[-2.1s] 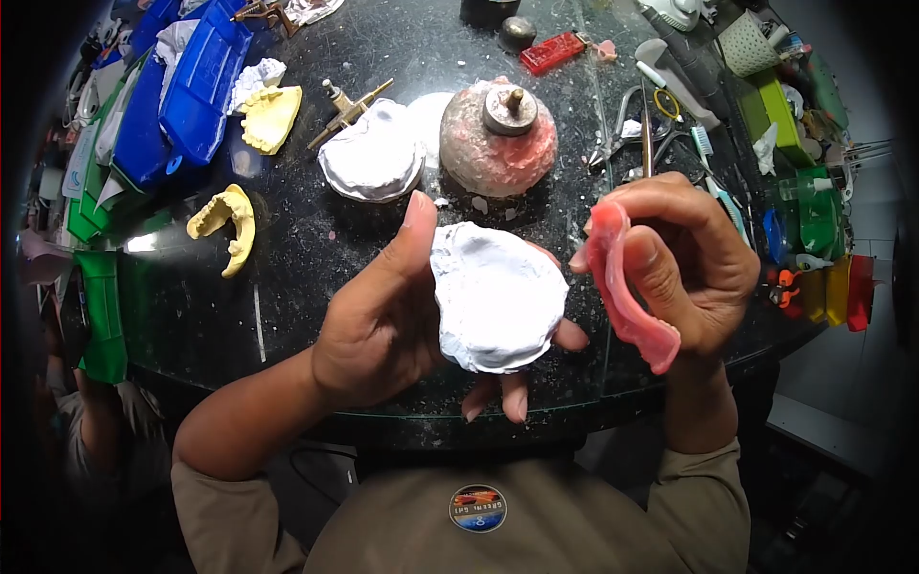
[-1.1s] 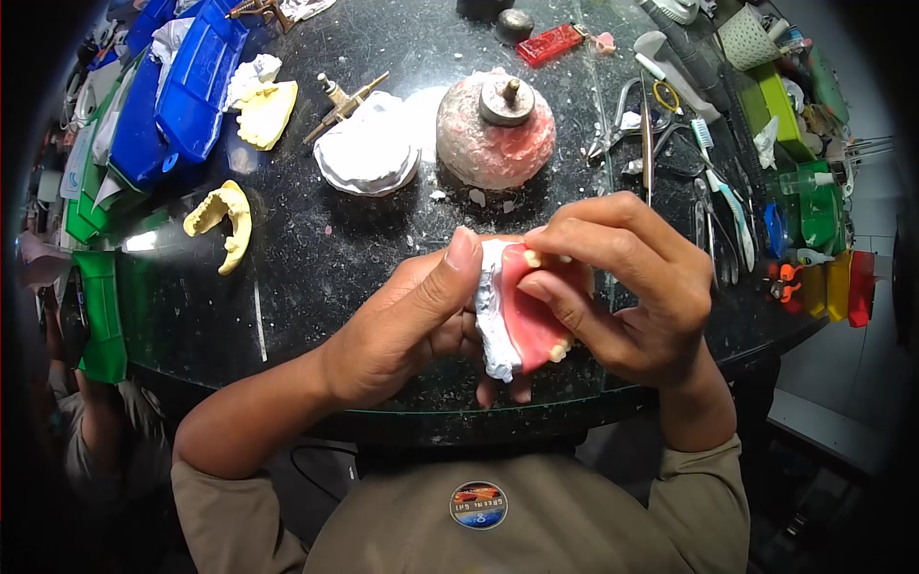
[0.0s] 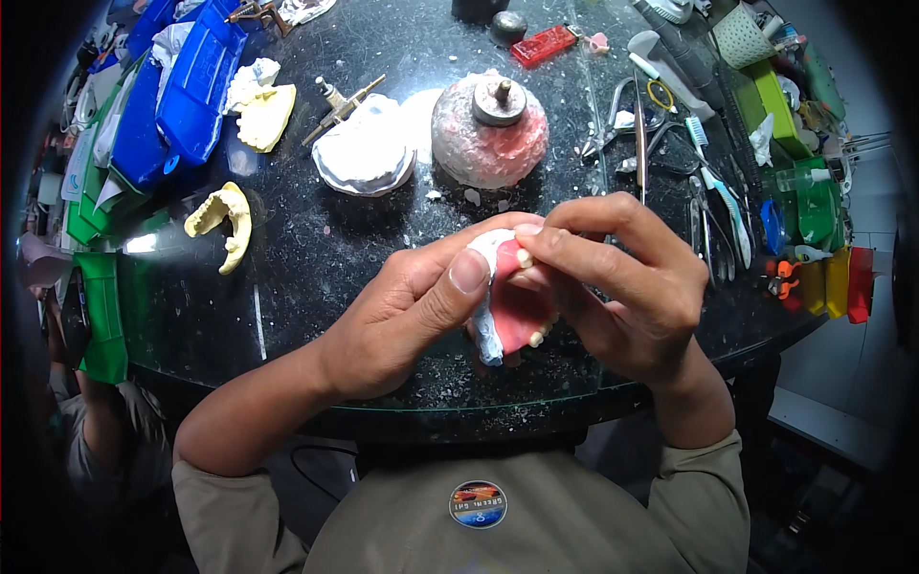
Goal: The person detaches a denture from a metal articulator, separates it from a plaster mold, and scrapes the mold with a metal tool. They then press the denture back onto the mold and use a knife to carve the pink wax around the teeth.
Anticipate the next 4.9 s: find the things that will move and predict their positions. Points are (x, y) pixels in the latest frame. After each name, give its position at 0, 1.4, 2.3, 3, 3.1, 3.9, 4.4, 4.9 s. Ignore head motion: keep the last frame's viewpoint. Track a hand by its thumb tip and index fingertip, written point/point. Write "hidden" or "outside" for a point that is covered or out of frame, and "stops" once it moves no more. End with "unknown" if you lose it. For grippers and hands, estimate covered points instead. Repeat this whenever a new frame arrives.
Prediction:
white plaster dental mold: (488, 298) (484, 271) (536, 261) (546, 315) (543, 318) (535, 316) (511, 252) (396, 126)
pink wax denture with teeth: (520, 298) (519, 232) (464, 254) (478, 314) (475, 318) (475, 317) (456, 254) (356, 128)
wax knife with brown handle: (639, 141) (639, 141) (639, 141) (639, 141) (639, 141) (639, 141) (645, 147) (763, 114)
metal articulator with white plaster base: (363, 142) (363, 142) (363, 142) (363, 142) (363, 142) (363, 142) (363, 142) (289, 87)
left hand: (472, 249)/(532, 222) (437, 213)/(528, 199) (481, 266)/(497, 218) (515, 303)/(516, 311) (517, 310)/(520, 314) (507, 315)/(510, 316) (482, 258)/(482, 241) (364, 137)/(368, 116)
right hand: (540, 270)/(534, 234) (580, 220)/(550, 151) (555, 329)/(530, 231) (558, 283)/(545, 310) (557, 285)/(541, 310) (547, 291)/(526, 298) (624, 153)/(636, 136) (803, 163)/(751, 81)

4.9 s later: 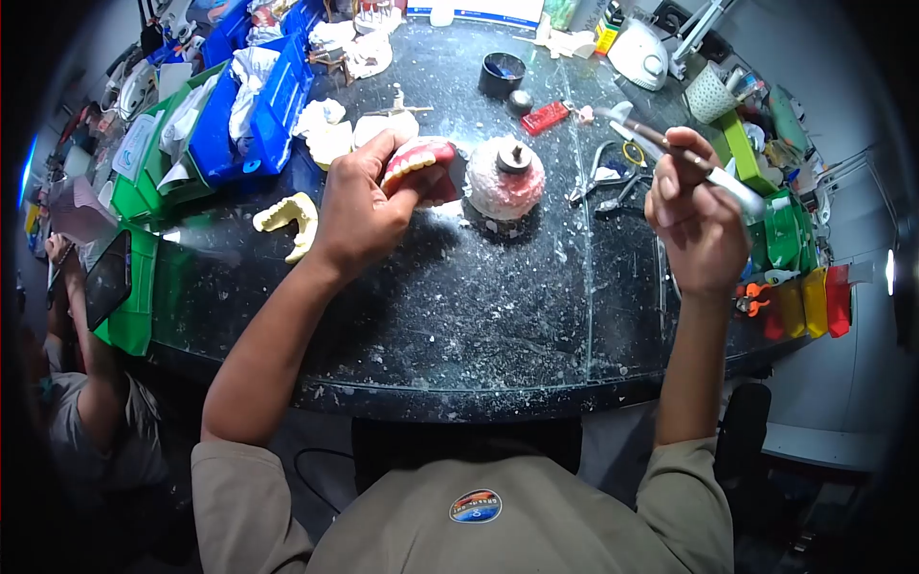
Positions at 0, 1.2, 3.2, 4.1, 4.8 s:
white plaster dental mold: (448, 169) (476, 193) stops
pink wax denture with teeth: (421, 166) (439, 193) stops
wax knife with brown handle: (678, 152) (609, 188) hidden (613, 186) (600, 188)
left hand: (426, 174)/(429, 160) (458, 192)/(459, 185) (453, 196)/(455, 180) stops
right hand: (704, 175)/(669, 133) (614, 204)/(607, 175) unknown

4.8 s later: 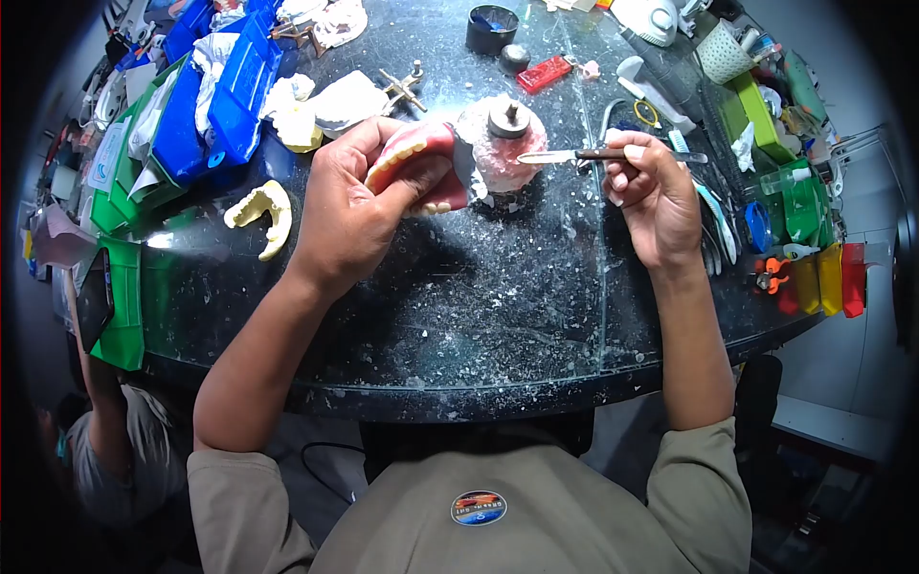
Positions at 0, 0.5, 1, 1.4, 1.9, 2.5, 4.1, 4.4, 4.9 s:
white plaster dental mold: (462, 162) (467, 166) (476, 179) (477, 178) (468, 176) stops
wax knife with brown handle: (615, 154) (634, 139) (649, 136) (647, 138) (647, 139) (644, 145) (592, 228) (619, 212) (633, 127)
left hand: (437, 166)/(437, 150) (440, 171)/(439, 155) (452, 176)/(451, 162) (452, 175)/(451, 169) (448, 174)/(440, 167) (445, 176)/(435, 168) (441, 177)/(432, 165) (439, 173)/(431, 161) (445, 165)/(446, 159)
right hand: (639, 147)/(613, 143) (663, 140)/(636, 126) (653, 139)/(643, 113) (650, 140)/(640, 113) (648, 144)/(641, 115) (648, 154)/(641, 122) (579, 232)/(568, 190) (611, 213)/(617, 168) (662, 134)/(639, 118)

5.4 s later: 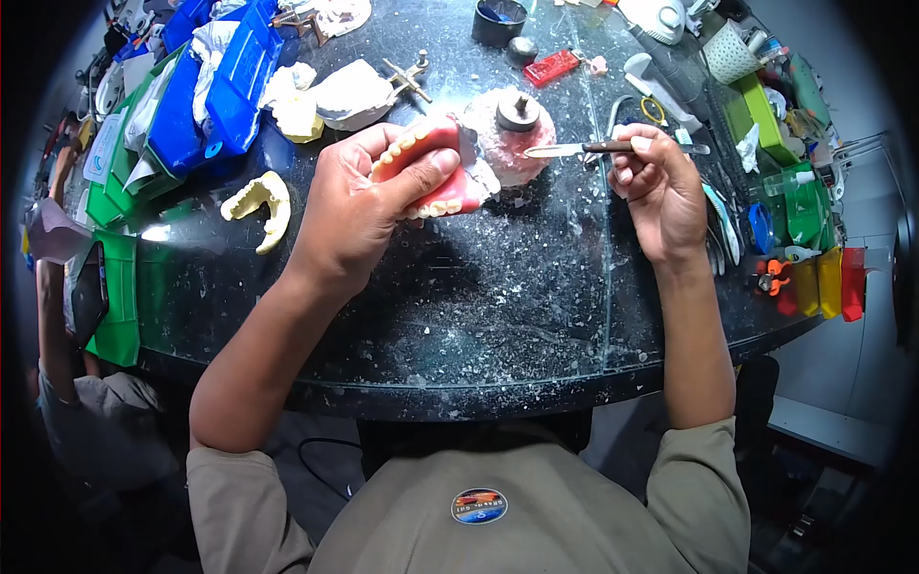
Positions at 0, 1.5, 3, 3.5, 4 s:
wax knife with brown handle: (617, 148) (659, 130) stops
right hand: (644, 138)/(623, 136) (668, 134)/(660, 109) stops

